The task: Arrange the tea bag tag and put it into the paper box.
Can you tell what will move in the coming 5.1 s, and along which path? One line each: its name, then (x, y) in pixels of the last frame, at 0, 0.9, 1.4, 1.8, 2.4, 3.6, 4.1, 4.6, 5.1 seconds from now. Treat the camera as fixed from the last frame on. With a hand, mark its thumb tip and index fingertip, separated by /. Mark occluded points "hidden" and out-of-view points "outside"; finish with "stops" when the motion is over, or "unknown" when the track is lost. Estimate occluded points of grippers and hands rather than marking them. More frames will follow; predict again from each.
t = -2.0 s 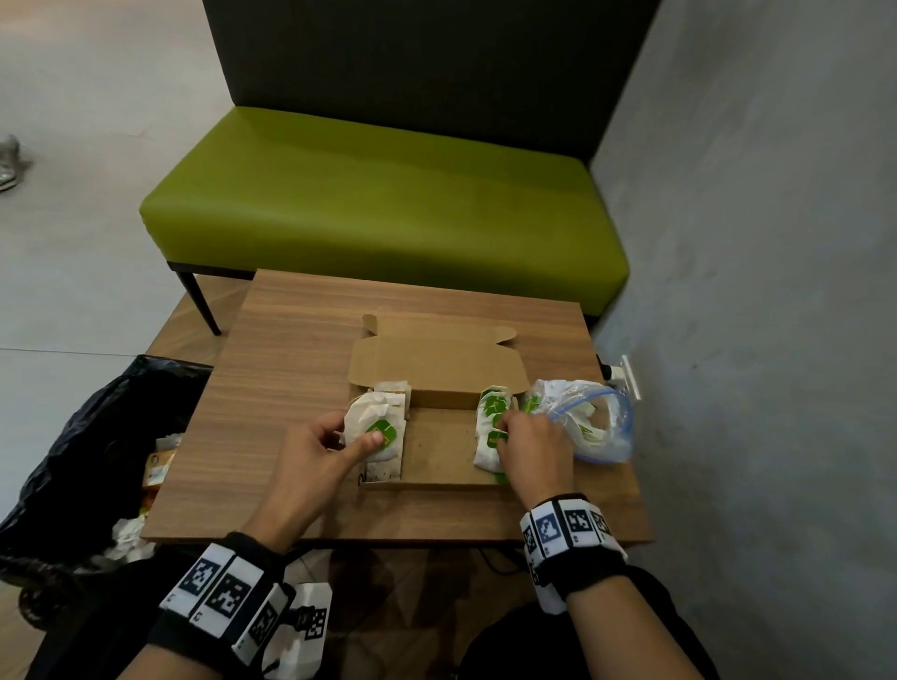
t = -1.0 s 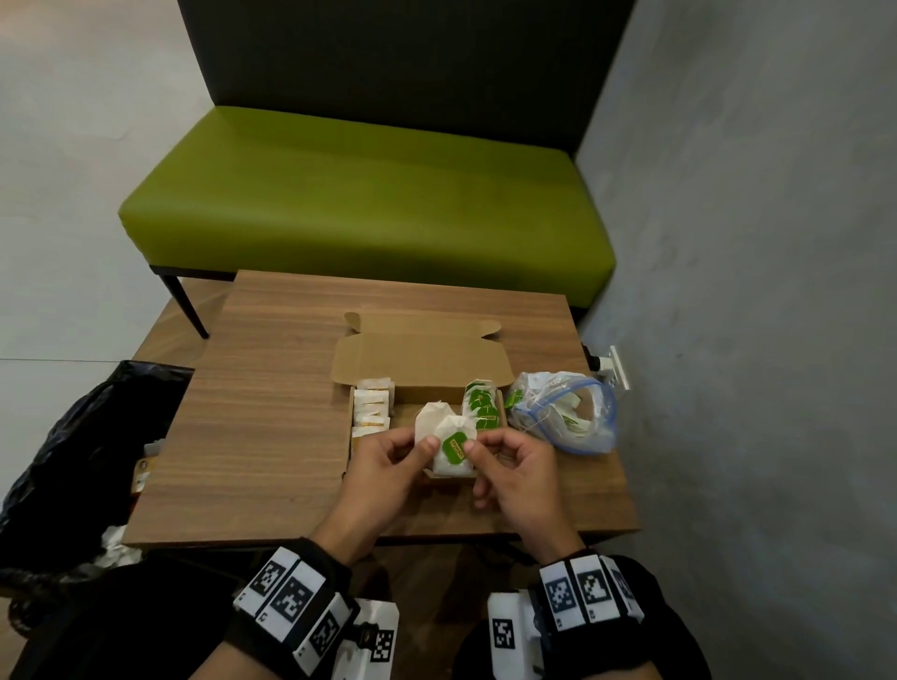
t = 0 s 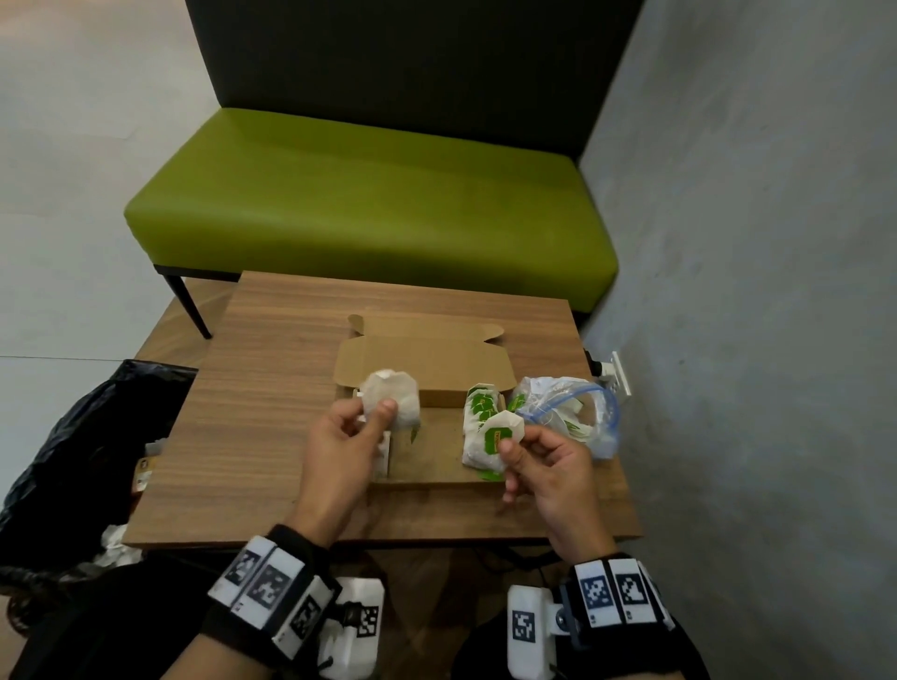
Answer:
white tea bag with green tag: (503, 435) (470, 455) (477, 420) (482, 434) (492, 449) (487, 451) (468, 455) stops
white tea bag with green tag and string: (391, 400) (290, 443) (290, 443) (290, 443) (290, 443) (290, 443) (283, 442) (274, 452) (305, 427)
left hand: (389, 399)/(396, 398) (472, 459)/(476, 440) (468, 419)/(465, 429) (475, 428)/(473, 432) (481, 451)/(470, 440) (472, 436)/(454, 433) (294, 433)/(253, 442) (285, 447)/(276, 451) (313, 428)/(309, 424)
right hand: (502, 444)/(498, 436) (473, 460)/(471, 452) (519, 449)/(524, 445) (518, 438)/(509, 440) (571, 427)/(568, 437) (501, 477)/(511, 480) (464, 460)/(468, 473) (406, 483)/(411, 497) (351, 451)/(362, 417)

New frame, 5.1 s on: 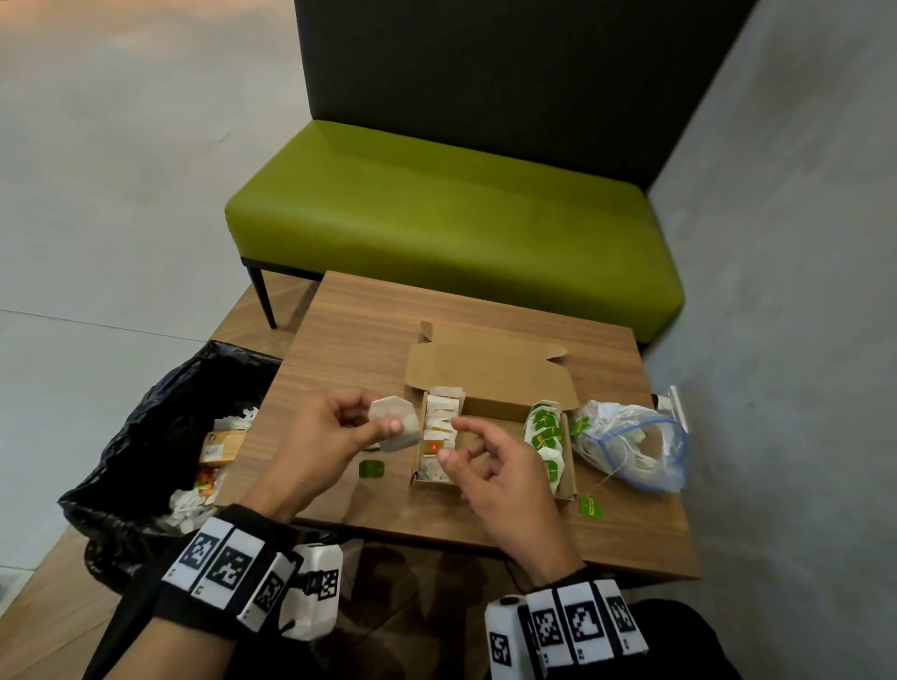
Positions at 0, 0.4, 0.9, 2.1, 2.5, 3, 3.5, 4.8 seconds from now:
white tea bag with green tag and string: (394, 422) (448, 402) (475, 428) (500, 497) (492, 494) (503, 479) (533, 475) (549, 466)
left hand: (399, 425)/(395, 420) (447, 397)/(451, 396) (481, 416)/(476, 419) (510, 479)/(500, 489) (497, 469)/(496, 491) (502, 470)/(514, 467) (531, 470)/(528, 483) (526, 481)/(519, 477)
right hand: (440, 450)/(446, 420) (416, 485)/(415, 475) (439, 495)/(443, 470) (516, 454)/(521, 437) (506, 484)/(498, 468) (522, 468)/(526, 450) (540, 463)/(538, 454) (563, 500)/(573, 483)

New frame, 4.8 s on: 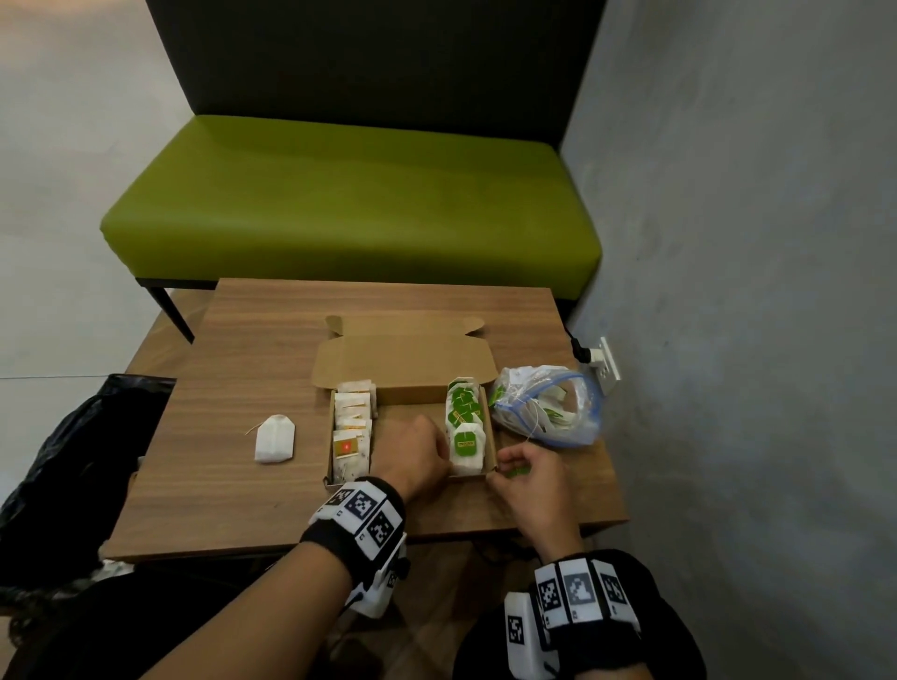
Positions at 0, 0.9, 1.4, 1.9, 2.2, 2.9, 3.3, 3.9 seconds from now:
white tea bag without tag: (275, 439) (276, 435) (297, 425) (396, 441) (425, 401) (428, 395) (423, 394) (429, 397)
left hand: (452, 461)/(445, 457) (288, 434)/(255, 446) (298, 432)/(292, 417) (393, 444)/(396, 433) (424, 404)/(424, 406) (418, 391)/(419, 403) (411, 388)/(395, 389) (406, 403)/(403, 401)
right hand: (487, 473)/(496, 454) (439, 452)/(441, 451) (380, 459)/(383, 444) (400, 463)/(393, 452) (490, 443)/(486, 436) (521, 458)/(517, 458) (515, 461)/(512, 463) (525, 454)/(531, 454)

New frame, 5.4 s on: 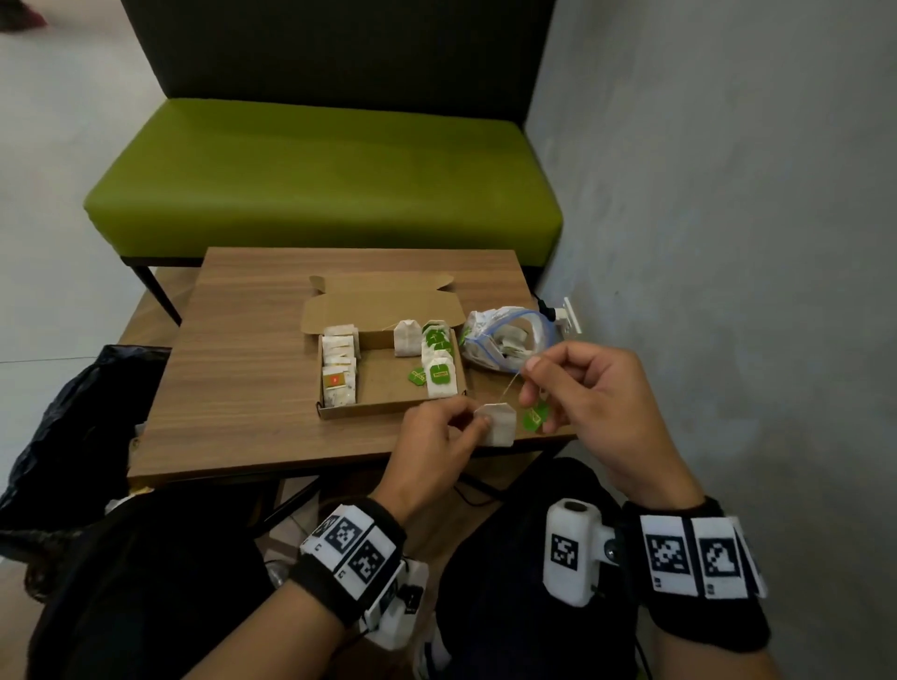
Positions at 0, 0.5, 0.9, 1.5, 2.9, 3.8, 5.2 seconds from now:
white tea bag with green tag: (496, 425) (442, 388) (466, 449) (481, 518) (449, 454) (409, 340) (404, 338)
left hand: (488, 413)/(496, 414) (429, 380)/(441, 392) (452, 420)/(471, 446) (475, 486)/(481, 526) (443, 454)/(454, 455) (406, 338)/(403, 341) (503, 328)/(477, 315)
right hand: (527, 359)/(524, 377) (448, 496)/(442, 500) (467, 518)/(465, 511) (492, 497)/(474, 477) (457, 449)/(457, 431) (470, 397)/(466, 391) (504, 337)/(503, 326)

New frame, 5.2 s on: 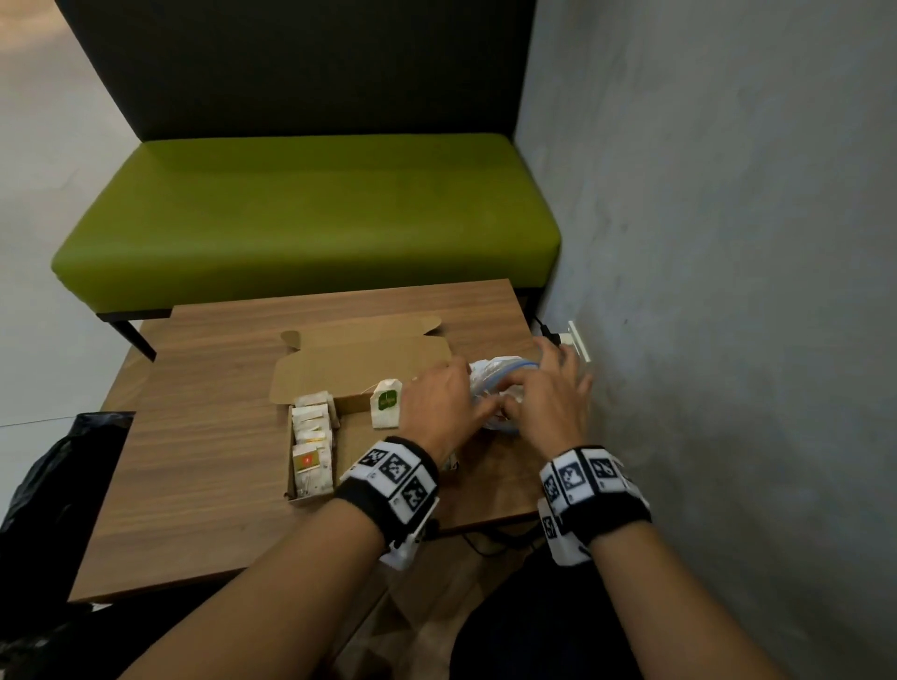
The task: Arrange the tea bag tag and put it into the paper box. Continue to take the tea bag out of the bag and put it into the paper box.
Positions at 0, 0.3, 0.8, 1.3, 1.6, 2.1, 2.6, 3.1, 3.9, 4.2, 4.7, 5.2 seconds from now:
bunch of tea bags: hidden hidden hidden (514, 383) (527, 369) (522, 327) (437, 317) (201, 374) (184, 445) (200, 439) (189, 441) (189, 441)
left hand: (495, 392)/(465, 376) (485, 409)/(471, 404) (492, 403)/(474, 394) (493, 390)/(466, 384) (488, 387)/(454, 359) (491, 407)/(443, 354) (458, 382)/(419, 312) (210, 428)/(186, 368) (175, 437)/(180, 441) (200, 454)/(181, 413) (180, 524)/(184, 494) (169, 553)/(174, 545)
right hand: (497, 400)/(496, 386) (490, 409)/(510, 386) (494, 403)/(504, 393) (521, 380)/(526, 376) (534, 360)/(536, 364) (535, 320)/(534, 329) (445, 315)/(440, 337) (200, 378)/(209, 407) (228, 440)/(210, 458) (269, 467)/(256, 468) (225, 557)/(223, 547) (240, 547)/(242, 535)

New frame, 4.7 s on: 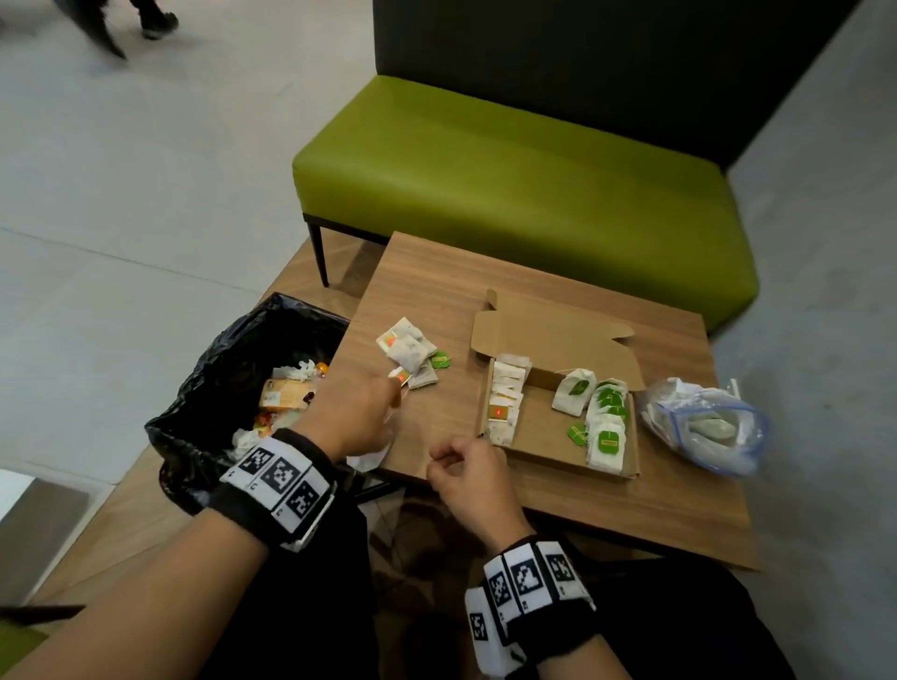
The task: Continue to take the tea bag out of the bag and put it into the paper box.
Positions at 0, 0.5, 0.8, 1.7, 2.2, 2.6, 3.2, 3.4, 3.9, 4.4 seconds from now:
white tea bag with green tag and long string: hidden hidden (457, 421) (608, 447) (579, 442) (593, 553) (564, 435) (563, 427) (553, 392) (615, 528)
left hand: (398, 417)/(402, 394) (384, 437)/(384, 432) (457, 411)/(471, 414) (607, 439)/(618, 449) (601, 452)/(603, 427) (585, 537)/(582, 534) (543, 416)/(535, 420) (540, 405)/(536, 409) (548, 381)/(547, 391) (627, 510)/(625, 537)
right hand: (431, 462)/(427, 452) (448, 460)/(446, 450) (460, 443)/(469, 387) (550, 505)/(552, 486) (553, 505)/(543, 505) (699, 376)/(687, 352) (629, 580)/(635, 493) (607, 595)/(595, 563) (559, 598)/(555, 587) (606, 515)/(618, 516)

